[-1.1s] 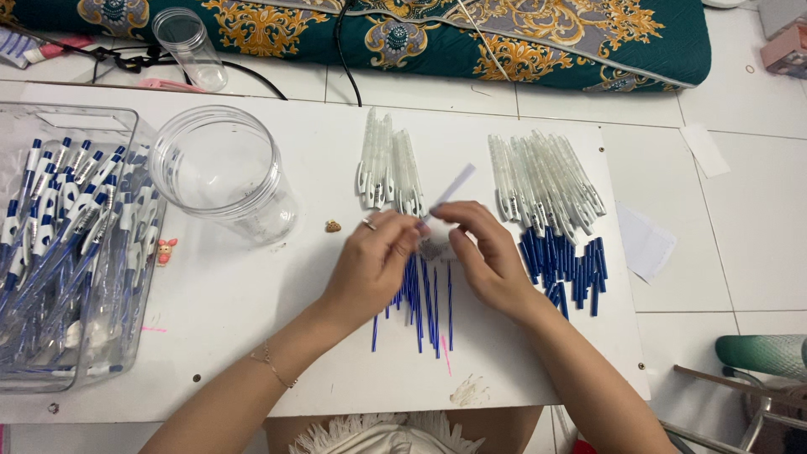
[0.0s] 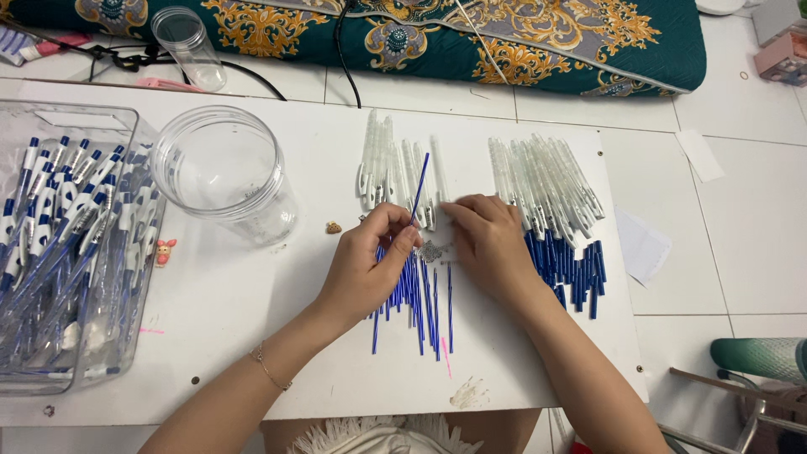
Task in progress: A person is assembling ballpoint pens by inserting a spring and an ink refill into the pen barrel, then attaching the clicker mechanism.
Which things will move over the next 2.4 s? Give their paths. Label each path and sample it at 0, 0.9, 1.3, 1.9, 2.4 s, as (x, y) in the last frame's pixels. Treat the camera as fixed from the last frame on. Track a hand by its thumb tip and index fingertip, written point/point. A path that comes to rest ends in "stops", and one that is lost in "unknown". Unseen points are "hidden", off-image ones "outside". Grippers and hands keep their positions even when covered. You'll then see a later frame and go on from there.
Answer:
blue ink refill: (420, 189) (369, 195) (399, 199) hidden hidden
clear pen barrel with white grip: (439, 177) (443, 237) (439, 250) (408, 239) (433, 237)
left hand: (412, 229)/(418, 232) (407, 221)/(414, 216) (423, 239)/(433, 226) (411, 247)/(431, 240) (418, 245)/(446, 227)
right hand: (461, 222)/(442, 207) (455, 238)/(446, 230) (443, 254)/(435, 244) (534, 254)/(540, 256) (508, 256)/(514, 253)

